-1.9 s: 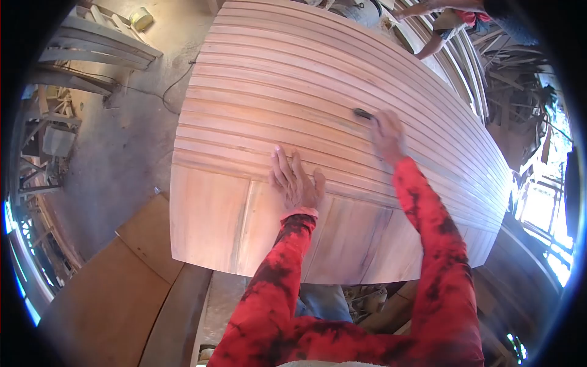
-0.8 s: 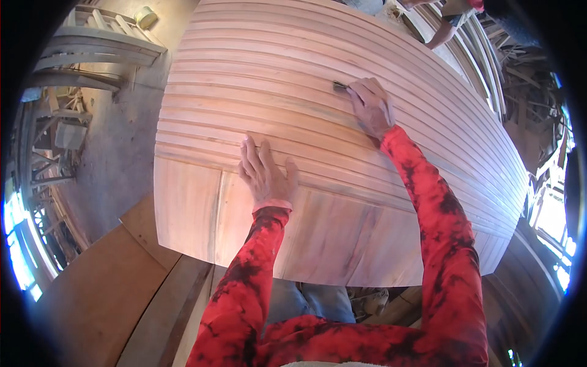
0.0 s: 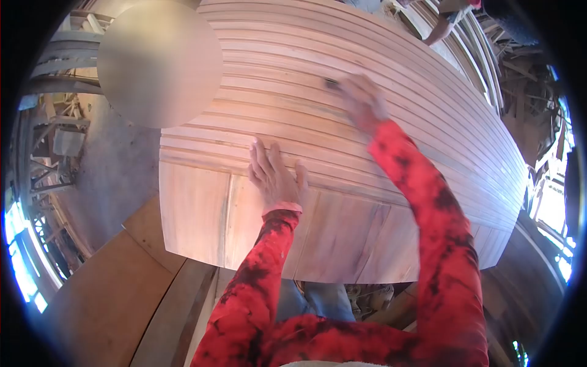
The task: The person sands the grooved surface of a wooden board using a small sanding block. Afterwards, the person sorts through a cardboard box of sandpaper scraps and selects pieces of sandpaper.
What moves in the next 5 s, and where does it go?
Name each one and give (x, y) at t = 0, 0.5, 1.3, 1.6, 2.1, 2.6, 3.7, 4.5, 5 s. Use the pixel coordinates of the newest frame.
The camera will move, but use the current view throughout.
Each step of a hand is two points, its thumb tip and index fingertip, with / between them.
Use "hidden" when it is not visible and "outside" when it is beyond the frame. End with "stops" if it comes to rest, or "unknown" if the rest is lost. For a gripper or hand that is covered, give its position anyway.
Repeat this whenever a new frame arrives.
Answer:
small dark sanding block: (333, 84) (291, 71) (210, 62) (424, 121) (255, 63) (479, 148) (346, 48) (301, 39) (350, 54)
right hand: (340, 92)/(334, 85) (310, 82)/(314, 82) (215, 66)/(217, 67) (428, 125)/(428, 124) (260, 71)/(263, 73) (481, 153)/(482, 151) (349, 50)/(350, 48) (302, 42)/(302, 41) (357, 59)/(357, 56)

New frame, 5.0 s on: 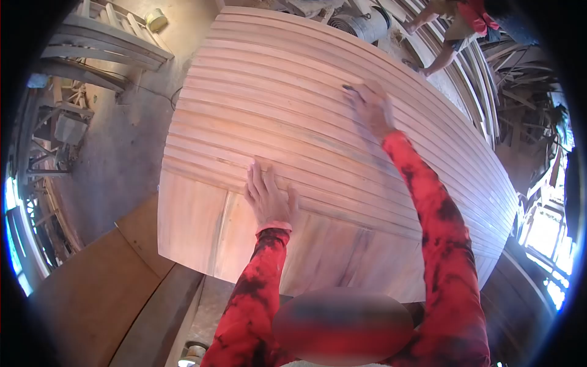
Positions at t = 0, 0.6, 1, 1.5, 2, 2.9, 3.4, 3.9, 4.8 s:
small dark sanding block: (349, 89) (327, 88) (320, 82) (491, 204) (364, 302) (315, 334) (271, 338) (139, 324) (69, 164)
left hand: (291, 188)/(270, 167) (290, 186)/(269, 165) (297, 188)/(284, 168) (303, 189)/(292, 173) (345, 219)/(336, 200) (316, 340)/(318, 325) (271, 343)/(269, 329) (138, 326)/(147, 326) (67, 167)/(71, 172)
right hand: (355, 95)/(356, 91) (322, 91)/(323, 93) (323, 86)/(323, 90) (486, 207)/(488, 205) (376, 298)/(377, 293) (326, 338)/(330, 326) (285, 349)/(287, 330) (264, 320)/(266, 310) (186, 239)/(205, 227)

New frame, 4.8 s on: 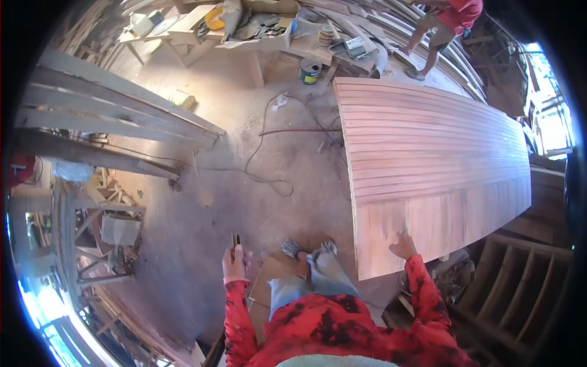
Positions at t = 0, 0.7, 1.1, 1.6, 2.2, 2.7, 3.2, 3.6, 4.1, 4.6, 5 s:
small dark sanding block: (236, 242) (254, 77) hidden hidden hidden hidden hidden hidden hidden hidden hidden
yellow-backed sandpaper square: hidden (284, 20) (284, 20) (284, 20) (284, 20) (284, 20) (284, 20) (284, 20) (284, 20) outside outside
left hand: (237, 246)/(242, 250) (261, 77)/(255, 80) (268, 20)/(255, 20) (269, 25)/(267, 19) (256, 23)/(249, 19) (257, 16)/(255, 18) (249, 20)/(249, 22) (252, 15)/(243, 14) (244, 14)/(242, 15) (261, 16)/(261, 19) (243, 30)/(244, 33)
right hand: (394, 244)/(399, 232) (326, 106)/(328, 104) (345, 111)/(349, 115) (282, 155)/(279, 162) (277, 129)/(275, 134) (281, 149)/(281, 154) (269, 14)/(277, 4) (274, 14)/(275, 13) (276, 18)/(286, 13) (265, 5)/(268, 0) (266, 22)/(267, 20)

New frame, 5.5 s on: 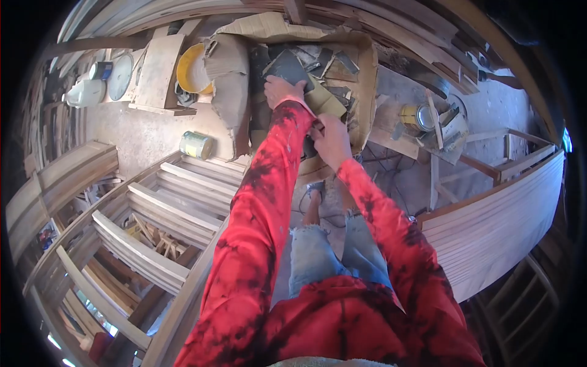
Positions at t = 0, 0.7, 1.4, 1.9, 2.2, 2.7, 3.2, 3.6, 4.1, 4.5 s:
folded dark sandpaper with printed tan back: hidden hidden hidden hidden hidden hidden hidden (340, 79) (313, 114) (309, 123)
worn gray sandpaper with yellow back: hidden (331, 112) (337, 112) (322, 113) (327, 128) (271, 130) (310, 102) hidden hidden hidden
left hand: (300, 84)/(272, 80) (310, 104)/(291, 84) (320, 107)/(315, 105) (302, 111)/(298, 111) (309, 142)/(311, 138) (276, 138)/(276, 139) (310, 114)/(294, 117) (334, 92)/(319, 84) (303, 113)/(299, 107) (305, 121)/(309, 118)
right hand: (311, 130)/(317, 122) (342, 101)/(342, 99) (353, 107)/(349, 97) (346, 108)/(346, 103) (331, 121)/(323, 120) (326, 113)/(336, 104) (343, 82)/(348, 77) (355, 85)/(352, 89) (329, 104)/(326, 98) (337, 116)/(333, 113)

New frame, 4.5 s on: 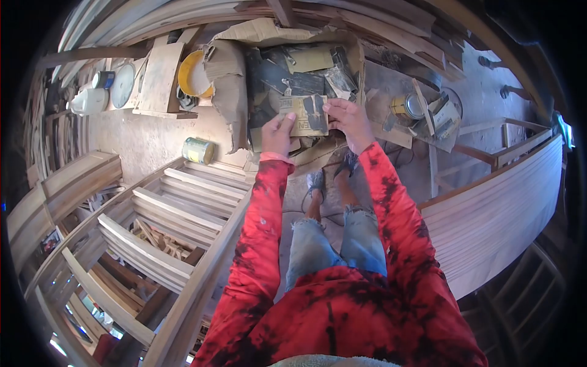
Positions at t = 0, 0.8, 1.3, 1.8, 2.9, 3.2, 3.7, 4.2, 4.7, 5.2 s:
folded dark sandpaper with printed tan back: (301, 116) (293, 118) (284, 119) (304, 123) (261, 175) (258, 180) (252, 183) (259, 178) stops
small torn sandpaper scrap: (316, 112) (342, 117) (335, 127) (334, 94) hidden hidden hidden hidden hidden hidden
left hand: (297, 114)/(301, 111) (279, 123)/(283, 117) (283, 118)/(289, 119) (304, 124)/(310, 120) (265, 179)/(267, 170) (265, 183)/(263, 172) (264, 177)/(256, 181) (276, 169)/(261, 175) stops
right hand: (326, 107)/(323, 104) (342, 116)/(340, 113) (338, 127)/(335, 110) (336, 92)/(337, 82) (325, 66)/(317, 47) (294, 130)/(282, 129) (305, 118)/(321, 124) (278, 123)/(286, 127) (342, 56)/(342, 60) (314, 30)/(305, 56)

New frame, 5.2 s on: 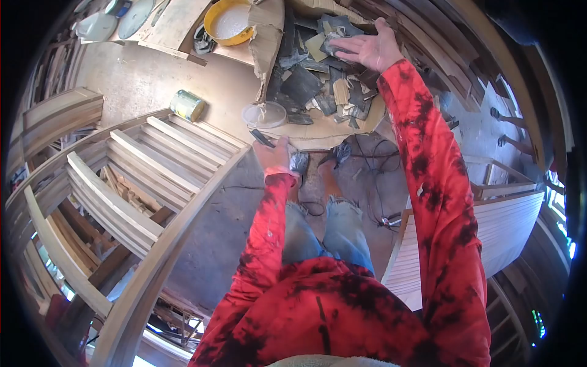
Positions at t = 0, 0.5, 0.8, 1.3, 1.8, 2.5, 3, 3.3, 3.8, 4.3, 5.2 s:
dark gray sandpaper sheet: hidden hidden (338, 104) (359, 91) (330, 81) (371, 87) hidden hidden hidden hidden hidden
scuffed black sandpaper piece: hidden hidden hidden hidden hidden hidden (351, 72) (379, 40) (374, 75) (376, 89) (366, 67)
right hand: (379, 19)/(354, 38) (316, 78)/(326, 74) (352, 100)/(356, 97) (375, 91)/(378, 80) (346, 94)/(348, 89) (325, 104)/(331, 92) (361, 71)/(368, 66) (393, 53)/(398, 47) (385, 77)/(381, 68) (386, 84)/(384, 87) (326, 92)/(319, 88)

